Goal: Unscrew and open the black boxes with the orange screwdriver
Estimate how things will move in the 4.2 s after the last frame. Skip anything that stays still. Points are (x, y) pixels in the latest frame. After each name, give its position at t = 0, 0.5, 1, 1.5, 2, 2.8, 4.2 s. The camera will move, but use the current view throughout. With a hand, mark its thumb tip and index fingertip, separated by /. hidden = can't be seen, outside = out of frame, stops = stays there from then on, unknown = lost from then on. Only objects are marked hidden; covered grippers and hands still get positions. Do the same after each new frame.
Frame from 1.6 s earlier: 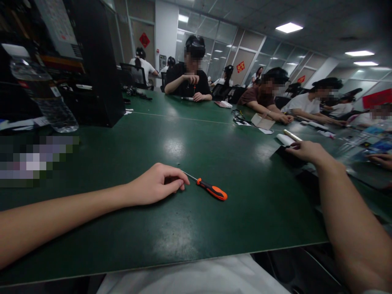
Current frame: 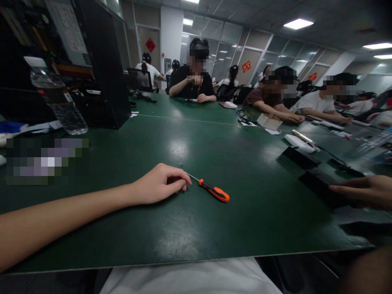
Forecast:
orange and black screwdriver: (210, 189) (210, 189) (210, 189) (208, 198) (214, 201) (214, 201) hidden
black box with green circuit board: hidden (218, 165) (189, 167) (192, 182) (193, 182) (194, 183) (200, 168)
flat black box lid: hidden (219, 160) (190, 161) (193, 178) (193, 177) (195, 177) (200, 163)
left hand: (186, 184)/(192, 187) (182, 174)/(189, 163) (181, 168)/(181, 148) (186, 175)/(186, 165) (188, 176)/(188, 168) (185, 175)/(188, 169) (195, 166)/(204, 152)

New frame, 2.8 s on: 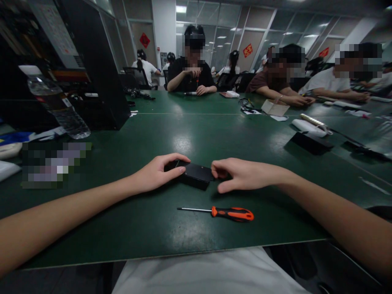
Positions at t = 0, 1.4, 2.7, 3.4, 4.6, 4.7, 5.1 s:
orange and black screwdriver: (223, 212) hidden (219, 120) (219, 121) (212, 119) (212, 118) (214, 123)
black box with green circuit board: (196, 177) (201, 162) stops
flat black box lid: (197, 171) (202, 157) stops
left hand: (186, 170)/(190, 163) (196, 160)/(205, 145) (214, 150)/(216, 154) (213, 148)/(214, 153) (219, 131)/(214, 129) (218, 129)/(215, 128) (215, 137)/(222, 127)

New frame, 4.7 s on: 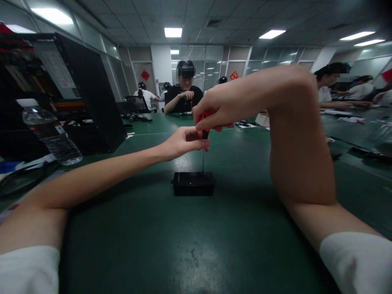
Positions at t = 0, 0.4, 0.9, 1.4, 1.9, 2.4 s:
orange and black screwdriver: (205, 135) (206, 140) (206, 139) (200, 148) (196, 150) (197, 151)
left hand: (211, 146)/(209, 144) (209, 154)/(216, 143) (211, 155)/(212, 150) (200, 166)/(207, 162) (192, 166)/(199, 155) (192, 168)/(199, 160)
right hand: (198, 130)/(205, 131) (197, 141)/(200, 134) (198, 139)/(200, 136) (193, 149)/(192, 141) (188, 150)/(185, 145) (191, 151)/(191, 145)

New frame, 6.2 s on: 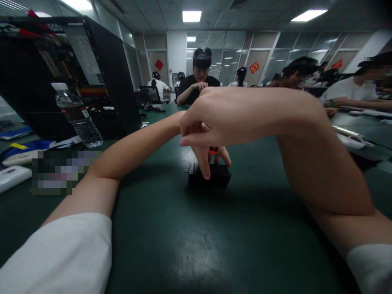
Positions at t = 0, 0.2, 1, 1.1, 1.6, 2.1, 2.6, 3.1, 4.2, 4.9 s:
orange and black screwdriver: (213, 149) (213, 146) (267, 178) (270, 172) (265, 183) (264, 180) (242, 190) (238, 183) (226, 183) (230, 177)
black box with green circuit board: hidden (208, 179) (199, 195) (200, 195) (201, 196) (201, 195) (201, 193) (207, 193) (213, 201) (213, 201)
flat black box lid: hidden (210, 171) (199, 189) (200, 190) (201, 191) (201, 190) (201, 187) (207, 186) (213, 193) (212, 194)
right hand: (182, 140)/(197, 142) (181, 129)/(197, 134) (262, 181)/(287, 180) (260, 181)/(282, 175) (255, 188)/(276, 185) (258, 185)/(270, 181) (238, 198)/(235, 191) (239, 189)/(233, 180) (232, 190)/(214, 181) (233, 181)/(225, 174)

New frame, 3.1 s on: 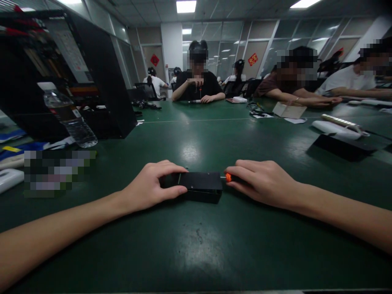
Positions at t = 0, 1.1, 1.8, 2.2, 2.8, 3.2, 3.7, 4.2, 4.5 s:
orange and black screwdriver: (231, 177) (219, 177) (224, 171) stops
black box with green circuit board: (200, 189) (205, 196) (203, 197) (205, 192) (204, 183) stops
flat black box lid: (200, 181) (205, 188) (204, 189) (207, 184) (205, 175) stops
left hand: (186, 189)/(188, 175) (192, 198)/(195, 179) (191, 200)/(194, 181) (193, 194)/(194, 177) (192, 184)/(193, 169) stops
right hand: (231, 183)/(227, 175) (224, 184)/(207, 176) (227, 176)/(219, 169) (225, 194)/(216, 176) (222, 181)/(217, 170) stops

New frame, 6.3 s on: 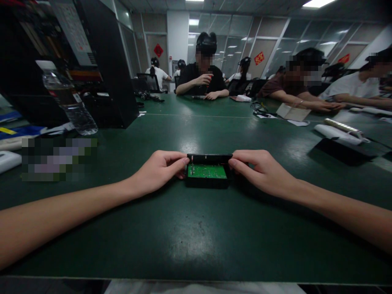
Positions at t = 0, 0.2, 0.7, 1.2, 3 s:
black box with green circuit board: (207, 176) (207, 176) (207, 176) (207, 176) outside
flat black box lid: (209, 158) (210, 158) (210, 158) (210, 158) (199, 149)
left hand: (193, 161)/(196, 167) (193, 160)/(196, 165) (191, 160)/(194, 166) (190, 159)/(193, 169) (187, 152)/(185, 158)
right hand: (229, 162)/(239, 175) (230, 162)/(239, 175) (230, 161)/(238, 174) (230, 162)/(236, 175) (380, 171)/outside

